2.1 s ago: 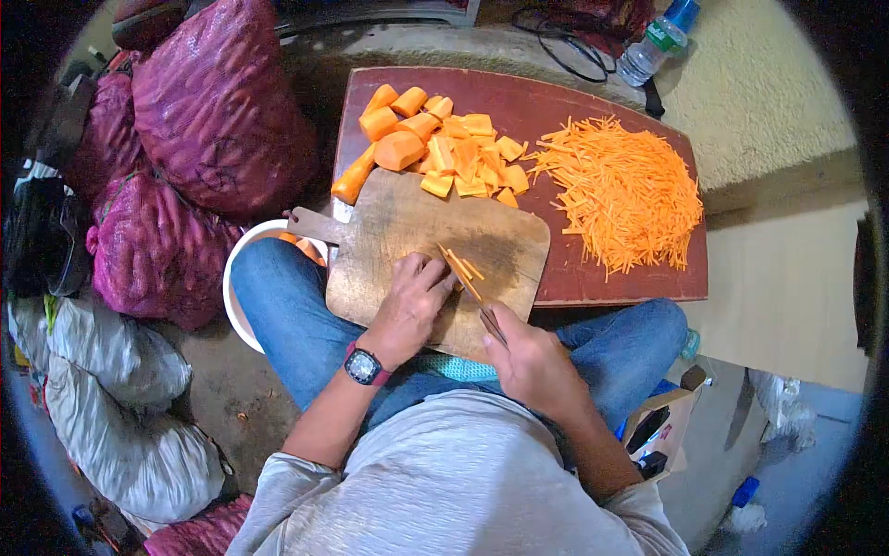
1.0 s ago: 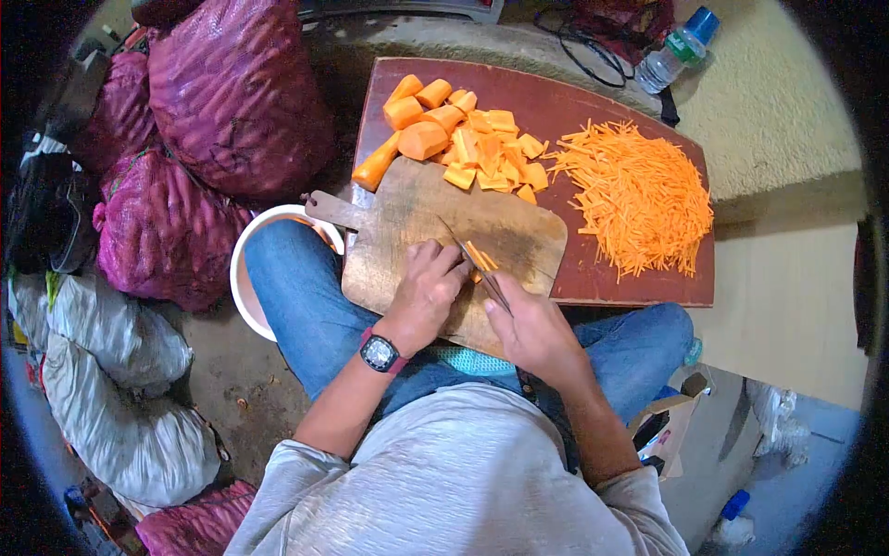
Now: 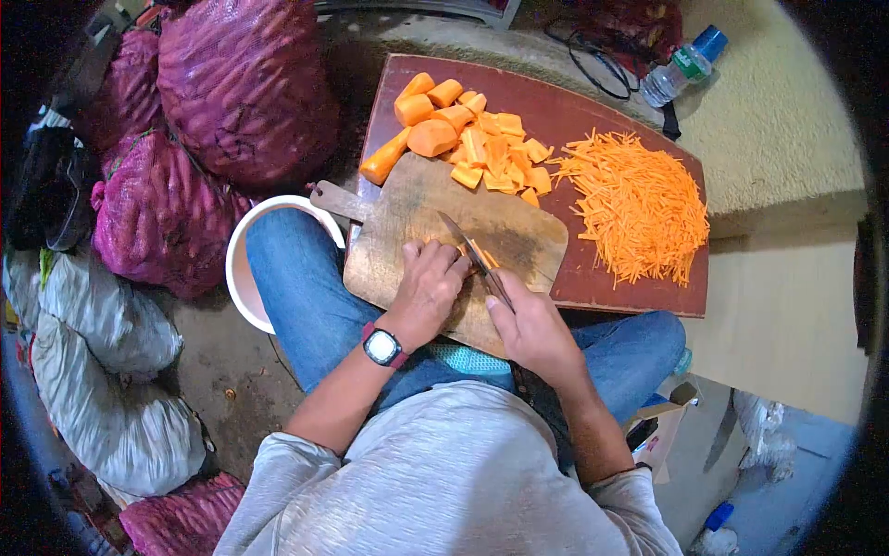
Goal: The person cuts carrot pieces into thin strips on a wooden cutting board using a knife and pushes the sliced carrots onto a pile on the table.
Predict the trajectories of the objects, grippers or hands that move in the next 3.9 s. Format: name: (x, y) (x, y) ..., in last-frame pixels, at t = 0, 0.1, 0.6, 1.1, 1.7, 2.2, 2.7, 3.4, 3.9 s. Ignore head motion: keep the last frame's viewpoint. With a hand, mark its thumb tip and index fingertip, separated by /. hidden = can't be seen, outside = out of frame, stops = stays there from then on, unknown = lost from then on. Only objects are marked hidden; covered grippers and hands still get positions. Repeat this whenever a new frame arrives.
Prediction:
kitchen knife: (478, 263) (484, 267) (488, 272) (478, 262) (485, 268) (490, 270) (477, 266) (499, 258) (561, 267)
left hand: (458, 282)/(466, 260) (458, 283)/(468, 261) (447, 285)/(459, 254) (447, 287)/(460, 253) (451, 281)/(460, 257) (456, 277)/(461, 259) (456, 282)/(462, 261) (452, 273)/(461, 257) (401, 221)/(400, 204)
right hand: (493, 304)/(494, 283) (497, 304)/(498, 285) (507, 314)/(505, 298) (497, 300)/(496, 281) (503, 313)/(504, 289) (512, 313)/(509, 291) (493, 308)/(494, 286) (511, 302)/(510, 278) (572, 288)/(562, 276)

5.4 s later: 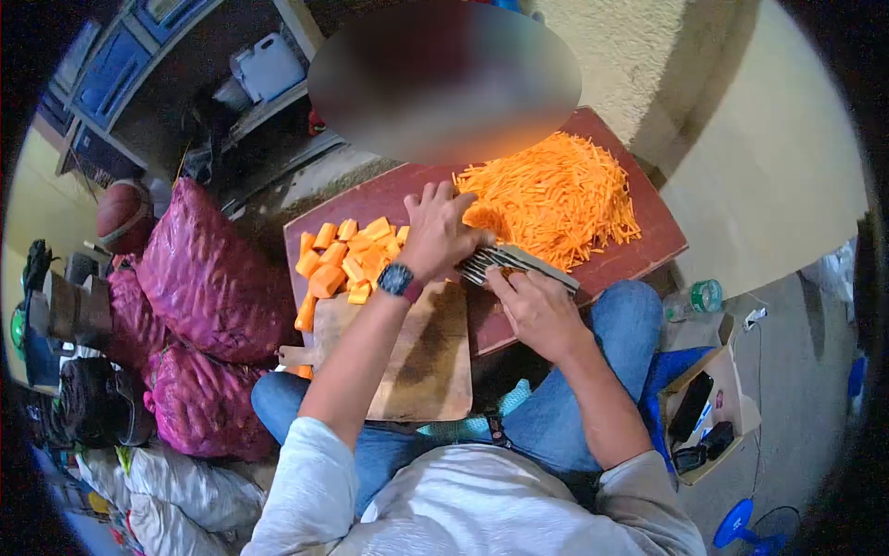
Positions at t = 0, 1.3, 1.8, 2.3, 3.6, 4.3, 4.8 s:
kitchen knife: (517, 263) (491, 257) (477, 270) (475, 272) (411, 355) (406, 348) (399, 342)
flat carrot piece: hidden hidden hidden (361, 261) (396, 339) (403, 345) (405, 347)
left hand: (484, 233)/(472, 200) (456, 212)/(450, 194) (401, 274)/(391, 250) (371, 258)/(367, 244) (396, 367)/(397, 346) stops
right hand: (512, 299)/(499, 272) (508, 294)/(503, 265) (495, 302)/(497, 264) (493, 306)/(493, 269) (434, 393)/(429, 364) (425, 381)/(423, 355) (415, 373)/(414, 347)

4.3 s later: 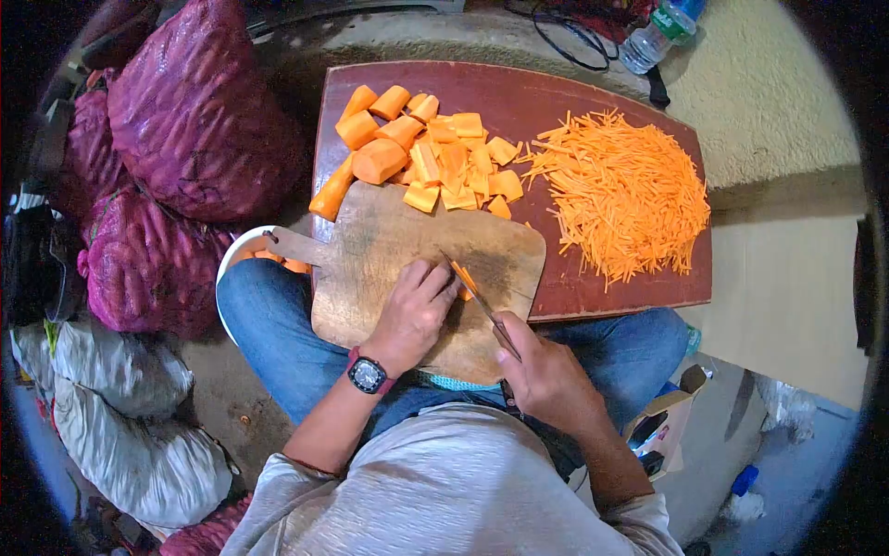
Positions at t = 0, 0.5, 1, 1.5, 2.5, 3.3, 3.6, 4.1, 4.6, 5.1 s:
kitchen knife: (479, 299) (468, 285) (465, 283) (469, 296) (450, 280) (452, 283) (465, 270) (458, 292) (467, 283) (617, 226)
flat carrot piece: (463, 286) (464, 289) (460, 291) (461, 290) (453, 287) (454, 285) (454, 285) (449, 282) (445, 279) hidden
left hand: (444, 307)/(455, 276) (441, 308)/(453, 274) (440, 307)/(449, 277) (439, 308)/(449, 277) (439, 309)/(445, 277) (436, 305)/(443, 277) (432, 299)/(441, 278) (434, 299)/(440, 279) (430, 288)/(430, 279) (433, 291)/(431, 290)
right hand: (497, 350)/(496, 314) (481, 333)/(482, 296) (482, 331)/(483, 290) (484, 340)/(483, 305) (472, 323)/(470, 289) (473, 326)/(468, 296) (485, 315)/(480, 284) (475, 332)/(475, 303) (483, 327)/(480, 300) (613, 254)/(617, 232)

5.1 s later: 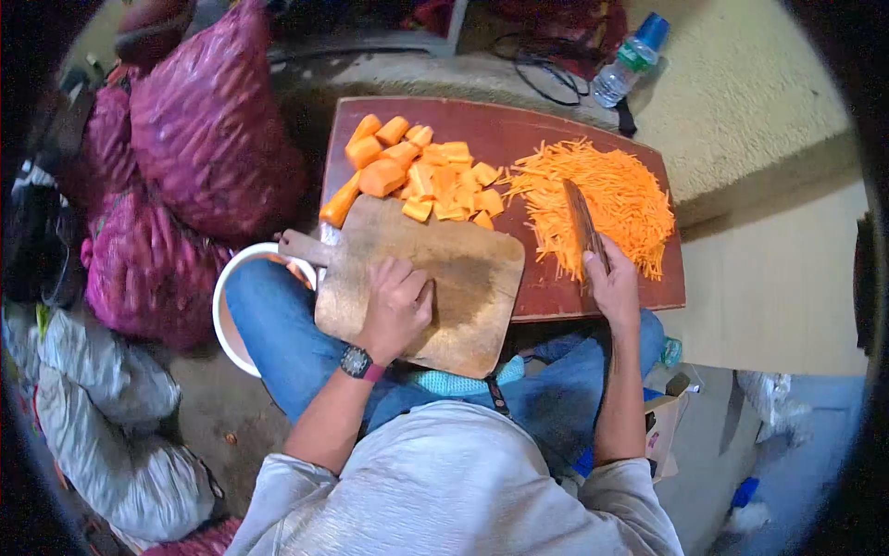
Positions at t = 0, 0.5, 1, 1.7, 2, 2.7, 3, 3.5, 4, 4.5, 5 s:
kitchen knife: (585, 229) (588, 248) (573, 232) (566, 237) (562, 237) (489, 303) (485, 320) (478, 313) (461, 292) (462, 300) (453, 295)
left hand: (427, 287)/(425, 286) (565, 236)/(568, 220) (526, 158)/(534, 148) (460, 158)/(465, 139) (490, 227)/(499, 201) (451, 312)/(457, 290) (439, 323)/(453, 295) stops
right hand: (583, 253)/(586, 236) (568, 279)/(573, 249) (578, 280)/(584, 250) (572, 268)/(577, 244) (569, 270)/(572, 246) (512, 340)/(509, 308) (498, 361)/(498, 326) (495, 359)/(495, 325) (483, 336)/(481, 310) (480, 340)/(477, 312) (473, 334)/(470, 309)

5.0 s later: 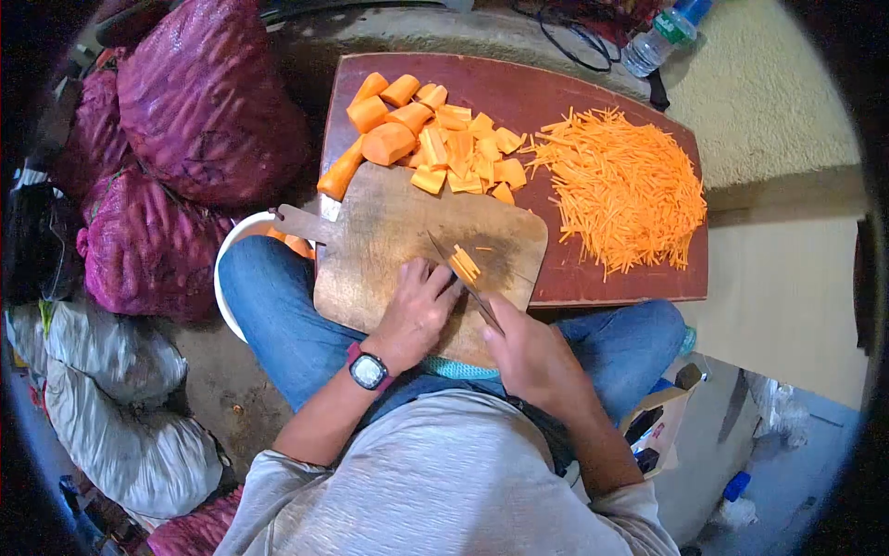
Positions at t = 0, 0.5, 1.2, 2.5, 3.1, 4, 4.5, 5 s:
left hand: (451, 305)/(461, 276) (448, 311)/(458, 283) (448, 312)/(458, 284) (443, 306)/(447, 278) (444, 307)/(449, 279) (441, 312)/(446, 282) (441, 306)/(444, 280) (437, 292)/(440, 278)
right hand: (487, 331)/(485, 300) (481, 326)/(479, 293) (479, 326)/(479, 293) (477, 328)/(475, 295) (471, 321)/(471, 292) (475, 332)/(474, 303) (474, 329)/(473, 301) (495, 318)/(497, 286)

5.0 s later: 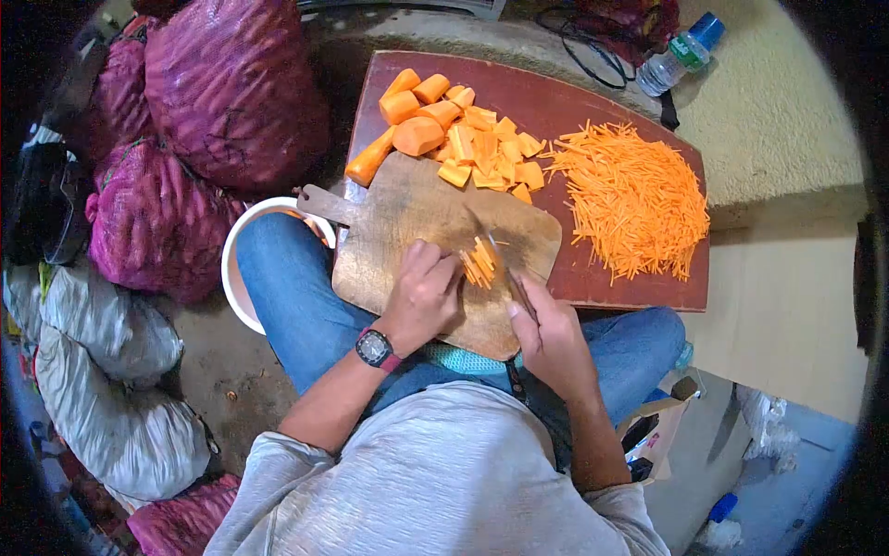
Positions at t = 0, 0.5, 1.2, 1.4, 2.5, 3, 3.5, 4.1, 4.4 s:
kitchen knife: (499, 260) (596, 238) (626, 232) (631, 242) (601, 248) (539, 268) (516, 289) (505, 278) (504, 278)
flat carrot piece: hidden hidden hidden hidden (503, 233) (497, 249) (491, 256) stops
left hand: (456, 280)/(461, 267) (447, 264)/(444, 262) (601, 228)/(597, 216) (624, 179)/(618, 167) (497, 257)/(500, 249) (483, 271)/(494, 258) (479, 287)/(492, 266) (477, 285)/(488, 264) (474, 282)/(486, 263)
right hand: (515, 305)/(517, 275) (603, 270)/(603, 253) (611, 269)/(621, 244) (612, 273)/(624, 245) (603, 278)/(607, 250) (548, 301)/(545, 280) (525, 343)/(533, 304) (517, 332)/(523, 302) (516, 329)/(521, 301)

